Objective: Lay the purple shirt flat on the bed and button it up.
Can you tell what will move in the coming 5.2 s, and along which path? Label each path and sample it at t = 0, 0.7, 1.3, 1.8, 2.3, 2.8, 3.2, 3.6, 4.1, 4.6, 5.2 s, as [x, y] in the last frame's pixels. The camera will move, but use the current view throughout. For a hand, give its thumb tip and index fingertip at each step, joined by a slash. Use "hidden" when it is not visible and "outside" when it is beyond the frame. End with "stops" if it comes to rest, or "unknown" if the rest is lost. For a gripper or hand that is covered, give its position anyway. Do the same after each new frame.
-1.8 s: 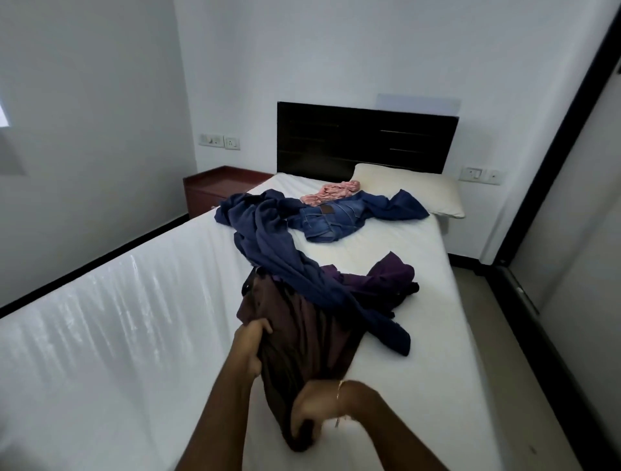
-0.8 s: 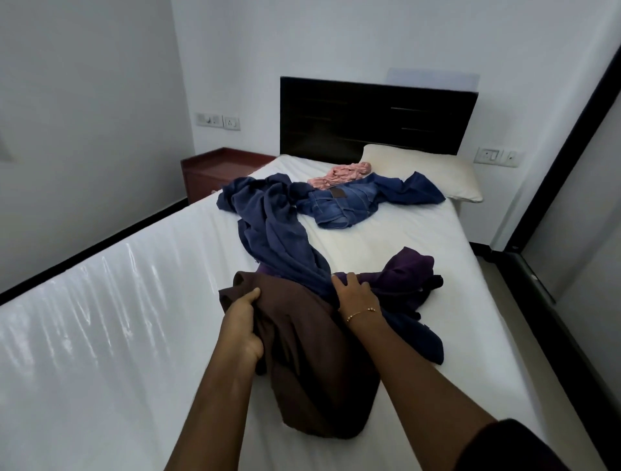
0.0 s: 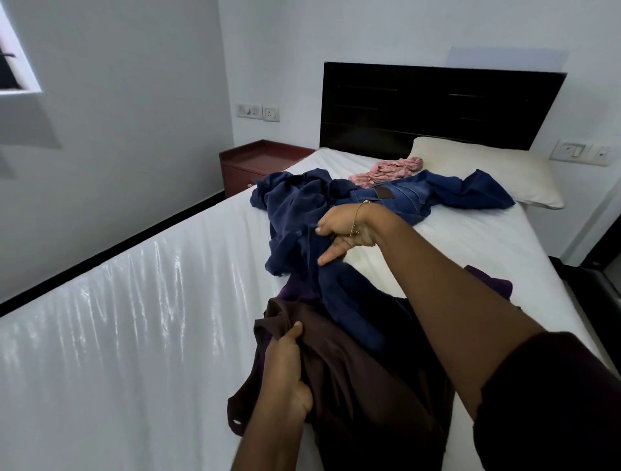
purple shirt with brown lining: [357, 384] [363, 379] [366, 354] [379, 361] [401, 385] [467, 461] outside [492, 409] [550, 342] [592, 301] outside
navy blue shirt: [309, 238] [328, 205] stops
left hand: [307, 323]/[315, 322] [317, 339]/[318, 333] [306, 341]/[313, 333] [310, 343]/[326, 338] [361, 289]/[392, 306] [408, 332]/[448, 335] [440, 334]/[481, 320] [421, 304]/[421, 261] [409, 116]/[402, 134] outside [507, 91]/[496, 71]
right hand: [321, 218]/[317, 221] [332, 313]/[327, 295] [390, 290]/[414, 260] [494, 261]/[492, 259] [387, 282]/[373, 274] [508, 346]/[493, 367] [537, 335]/[522, 319] outside outside unknown

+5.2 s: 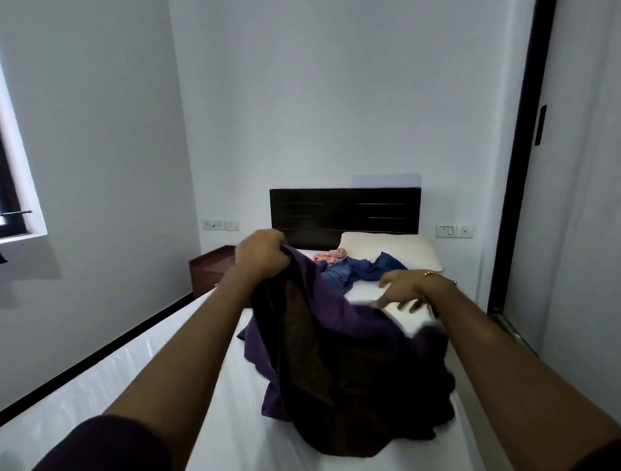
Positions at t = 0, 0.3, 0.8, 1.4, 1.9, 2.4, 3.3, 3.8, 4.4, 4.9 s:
purple shirt with brown lining: [344, 364] [343, 388] [343, 376] [331, 338] [346, 316] [301, 270] [308, 410] [288, 425] [300, 447] [385, 380]
left hand: [288, 253]/[290, 246] [329, 296]/[311, 257] [312, 315]/[314, 321] [306, 262]/[298, 251] [247, 258]/[255, 258] [230, 116]/[233, 118] [294, 353]/[278, 330] [286, 353]/[281, 344] [290, 376]/[280, 385] [410, 301]/[403, 283]
right hand: [363, 302]/[366, 288] [332, 312]/[326, 313] [361, 294]/[351, 288] [340, 203]/[332, 207] [368, 175]/[365, 159] [369, 133]/[361, 124] [312, 345]/[322, 323] [287, 352]/[282, 349] [326, 395]/[332, 383] [434, 280]/[432, 276]

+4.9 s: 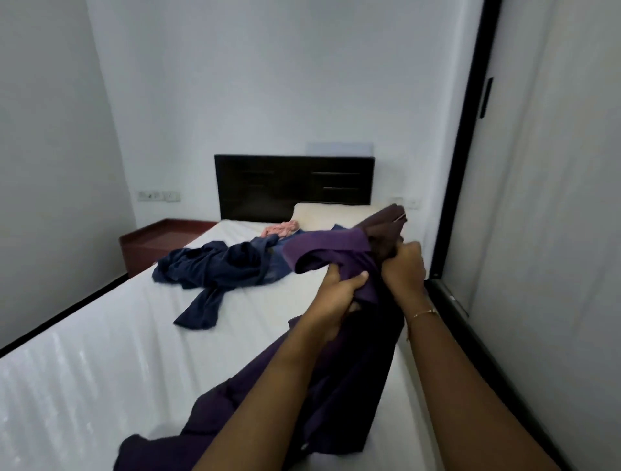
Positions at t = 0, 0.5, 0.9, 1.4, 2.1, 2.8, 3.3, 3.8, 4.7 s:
purple shirt with brown lining: [340, 359] [523, 202] [343, 359] [246, 364] [248, 364] [277, 386] [270, 393] [279, 389] [271, 375]
left hand: [369, 273]/[362, 254] [501, 91]/[481, 123] [261, 268]/[264, 275] [141, 323]/[142, 324] [145, 377]/[120, 377] [107, 436]/[68, 439] [209, 403]/[221, 389] [250, 382]/[244, 393] [224, 331]/[220, 328]
right hand: [394, 249]/[391, 245] [516, 74]/[504, 82] [399, 225]/[388, 221] [268, 254]/[257, 252] [215, 327]/[212, 330] [227, 431]/[236, 421] [250, 445]/[256, 445] [309, 431]/[307, 421] [288, 345]/[287, 339]

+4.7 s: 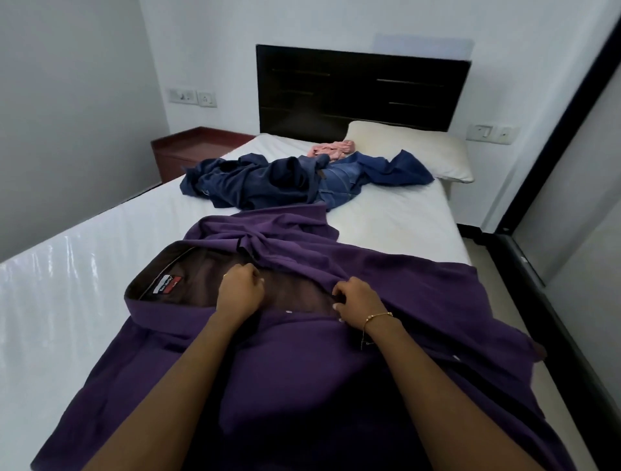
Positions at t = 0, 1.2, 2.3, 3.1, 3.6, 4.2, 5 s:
purple shirt with brown lining: [310, 335] [331, 323] [327, 318] [299, 322] [273, 312] [278, 306] [277, 306]
left hand: [256, 273]/[251, 269] [265, 215]/[274, 215] [241, 283]/[244, 277] [213, 307]/[218, 299] [165, 304]/[178, 295] [199, 291]/[200, 290] [211, 283]/[213, 282]
right hand: [335, 302]/[333, 293] [415, 258]/[420, 242] [455, 306]/[456, 290] [231, 304]/[219, 289] [247, 279]/[231, 276] [239, 280]/[223, 274] [212, 281]/[208, 277]

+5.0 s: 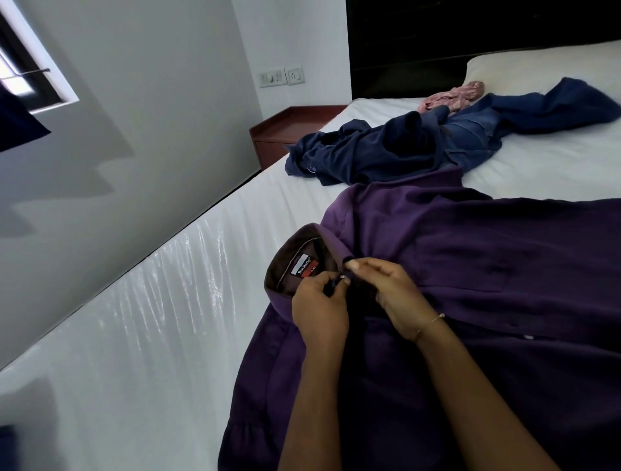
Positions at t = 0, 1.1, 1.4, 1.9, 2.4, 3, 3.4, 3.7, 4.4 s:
purple shirt with brown lining: [432, 306] [430, 309] [431, 310] [431, 309] [432, 309] [433, 312] [431, 309] [432, 308] [456, 323]
left hand: [342, 274]/[344, 272] [341, 274]/[339, 272] [338, 273]/[334, 268] [337, 281]/[334, 283] [334, 280]/[338, 279] [334, 271]/[335, 273] [320, 270]/[322, 273] [288, 266]/[290, 270] [358, 311]/[350, 310]
right hand: [345, 271]/[340, 267] [347, 265]/[340, 264] [346, 266]/[339, 265] [340, 278]/[339, 276] [340, 276]/[333, 278] [341, 272]/[339, 279] [334, 273]/[329, 277] [365, 271]/[357, 271] [379, 291]/[371, 288]

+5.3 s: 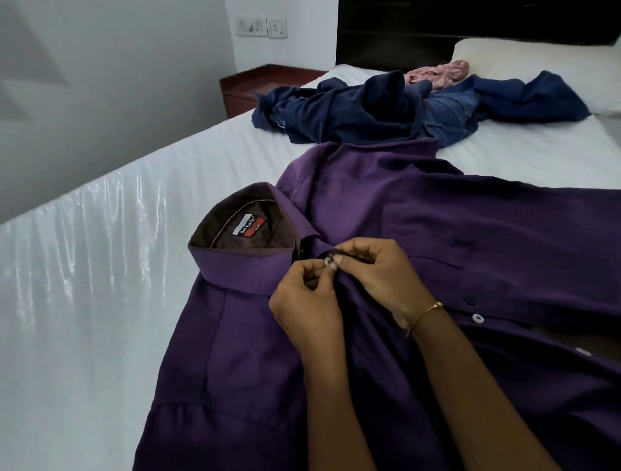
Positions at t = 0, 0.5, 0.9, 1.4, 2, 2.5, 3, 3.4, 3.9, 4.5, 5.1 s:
purple shirt with brown lining: [388, 306] [385, 309] [386, 310] [385, 313] [415, 324] [422, 325] [422, 327] [420, 327] [424, 329] [424, 332] [447, 331]
left hand: [329, 261]/[330, 263] [322, 255]/[324, 260] [331, 251]/[332, 255] [315, 256]/[317, 259] [386, 289]/[380, 288] [394, 282]/[385, 276] [398, 278]/[396, 281] [397, 276]/[396, 282] [404, 276]/[406, 286] [397, 274]/[382, 275] [486, 319]/[475, 321]
right hand: [332, 256]/[326, 253] [340, 255]/[325, 253] [335, 257]/[325, 256] [332, 253]/[329, 256] [385, 293]/[380, 283] [400, 275]/[391, 270] [403, 277]/[398, 274] [405, 274]/[402, 283] [402, 289]/[402, 283] [406, 269]/[403, 275] [469, 320]/[456, 301]

